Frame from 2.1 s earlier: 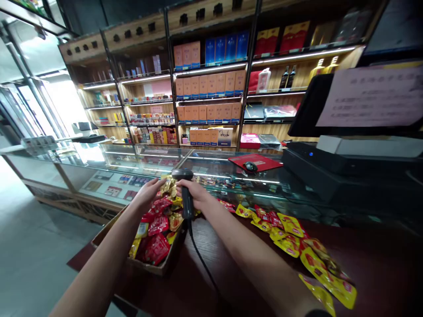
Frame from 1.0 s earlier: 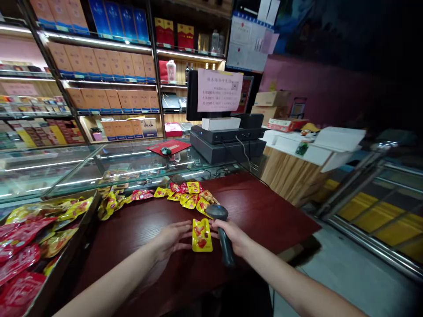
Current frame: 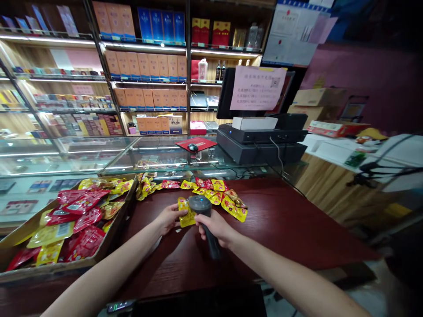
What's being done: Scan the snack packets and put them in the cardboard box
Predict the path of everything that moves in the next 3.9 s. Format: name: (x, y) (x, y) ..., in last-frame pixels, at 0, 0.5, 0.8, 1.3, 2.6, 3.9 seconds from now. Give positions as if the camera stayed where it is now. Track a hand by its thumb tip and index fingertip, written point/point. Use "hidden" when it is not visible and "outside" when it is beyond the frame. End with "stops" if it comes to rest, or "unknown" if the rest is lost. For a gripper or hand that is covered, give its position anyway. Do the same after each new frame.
black handheld barcode scanner: (206, 224) (208, 223) (208, 223) (210, 214) (201, 204) (205, 195)
large yellow snack packet: (186, 212) (188, 213) (189, 213) (188, 212) (101, 192) (93, 190)
left hand: (190, 211)/(189, 206) (192, 212)/(192, 207) (192, 212)/(192, 206) (191, 212)/(191, 206) (102, 190)/(103, 186) (174, 189)/(176, 186)
right hand: (195, 218)/(197, 221) (196, 218)/(198, 220) (196, 218)/(198, 221) (199, 210)/(198, 208) (193, 195)/(190, 193) (197, 187)/(194, 186)

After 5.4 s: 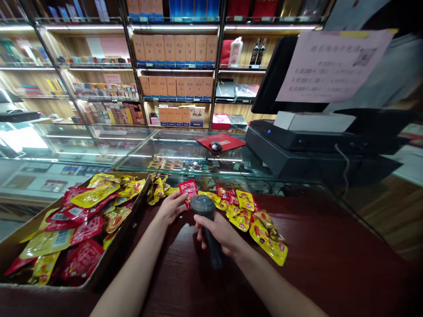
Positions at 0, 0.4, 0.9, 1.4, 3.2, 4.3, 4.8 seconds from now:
black handheld barcode scanner: (208, 227) (210, 225) (206, 227) (207, 228) (217, 215) (215, 215) (213, 214)
small red snack packet: (188, 191) (192, 185) (193, 184) (194, 185) (81, 198) stops
small yellow snack packet: hidden hidden hidden (158, 185) (158, 185) (159, 181) (180, 184)
left hand: (189, 195)/(188, 193) (192, 186)/(191, 185) (194, 186)/(193, 185) (194, 186)/(194, 185) (76, 190)/(68, 184) (161, 191)/(162, 181) (182, 187)/(181, 183)
right hand: (194, 215)/(198, 223) (195, 214)/(200, 222) (191, 218)/(195, 223) (192, 219)/(196, 223) (209, 202)/(201, 202) (207, 203)/(199, 203) (203, 203)/(200, 205)

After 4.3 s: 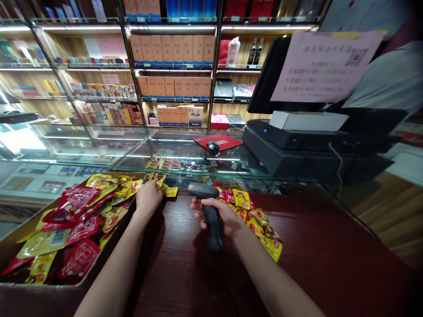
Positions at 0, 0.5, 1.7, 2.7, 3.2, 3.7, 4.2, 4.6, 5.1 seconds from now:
black handheld barcode scanner: (210, 213) (208, 212) (199, 220) (204, 219) (204, 219) (193, 226) (208, 224) (223, 210) (220, 208)
small yellow snack packet: (157, 180) (177, 183) (183, 185) (183, 185) (136, 173) (92, 185) (92, 185) hidden hidden
small yellow snack packet with red label: (169, 191) (169, 191) (169, 191) (169, 191) (169, 191) (169, 191) (169, 191) (172, 190) (197, 197)
left hand: (158, 190)/(159, 180) (178, 186)/(178, 182) (185, 186)/(185, 185) (185, 186)/(185, 185) (130, 180)/(129, 171) (58, 188)/(55, 179) (166, 195)/(167, 186) (172, 194)/(173, 193) (198, 186)/(199, 186)
right hand: (202, 201)/(195, 202) (198, 202)/(196, 203) (186, 213)/(190, 222) (193, 208)/(190, 209) (195, 208)/(189, 208) (182, 215)/(179, 215) (199, 211)/(194, 210) (214, 199)/(208, 199) (211, 199)/(208, 195)

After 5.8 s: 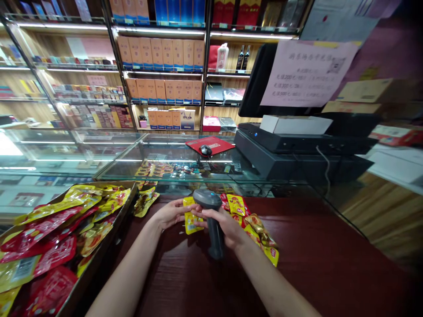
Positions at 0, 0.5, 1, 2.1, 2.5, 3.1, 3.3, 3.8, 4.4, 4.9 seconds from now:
black handheld barcode scanner: (213, 220) (195, 240) (195, 239) (196, 238) (199, 234) (141, 244) (153, 243) (194, 230) (205, 220) (205, 215)
small yellow snack packet with red label: (192, 216) (177, 196) (177, 195) (178, 195) (165, 195) (55, 190) (77, 193) stops
small gold foil snack packet: hidden hidden hidden hidden hidden hidden hidden (138, 188) (153, 196) (181, 199)
left hand: (191, 207)/(194, 204) (174, 194)/(175, 191) (174, 193)/(176, 190) (175, 193)/(176, 191) (155, 192)/(157, 191) (23, 187)/(32, 182) (44, 181)/(39, 171) (150, 195)/(147, 188) (156, 200)/(153, 190) (179, 199)/(180, 191)
right hand: (202, 211)/(199, 207) (179, 232)/(183, 238) (179, 232)/(184, 241) (181, 231)/(183, 234) (192, 223)/(182, 224) (131, 233)/(122, 232) (144, 231)/(134, 230) (186, 219)/(177, 219) (198, 209)/(191, 208) (196, 206)/(193, 200)

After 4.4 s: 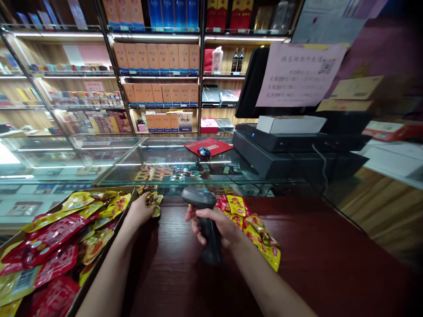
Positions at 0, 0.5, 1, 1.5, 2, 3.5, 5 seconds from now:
black handheld barcode scanner: (206, 223) (206, 218) (207, 216) (201, 223) (199, 225) (199, 226) (225, 221)
small gold foil snack packet: (153, 201) (182, 203) (185, 205) (177, 201) (181, 202) (182, 205) (81, 201)
left hand: (156, 205)/(153, 194) (179, 203)/(180, 195) (181, 196)/(188, 200) (178, 201)/(176, 201) (182, 205)/(178, 202) (183, 207)/(180, 204) (193, 203)/(191, 199)
right hand: (198, 212)/(192, 212) (196, 210)/(193, 203) (196, 208)/(193, 205) (188, 213)/(188, 224) (185, 217)/(186, 229) (185, 216)/(186, 223) (215, 210)/(210, 203)

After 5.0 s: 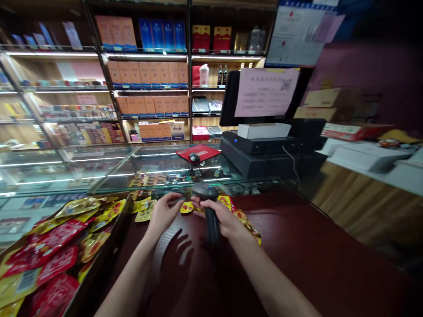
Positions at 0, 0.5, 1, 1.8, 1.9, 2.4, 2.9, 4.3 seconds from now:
black handheld barcode scanner: (210, 212) (214, 209) (211, 211) (203, 217) (203, 218) (205, 217) (205, 217) (76, 253)
small yellow snack packet: (187, 208) (190, 205) (182, 199) (182, 202) (182, 202) (182, 204) (183, 204) (30, 256)
left hand: (184, 201)/(182, 197) (196, 215)/(199, 202) (183, 199)/(183, 197) (185, 200)/(183, 198) (185, 201)/(183, 198) (186, 203)/(185, 199) (185, 203)/(185, 199) (28, 252)/(33, 242)
right hand: (201, 203)/(197, 199) (206, 201)/(203, 200) (200, 204)/(198, 201) (191, 210)/(194, 220) (192, 210)/(195, 219) (193, 209)/(196, 218) (193, 209)/(197, 218) (41, 259)/(51, 246)

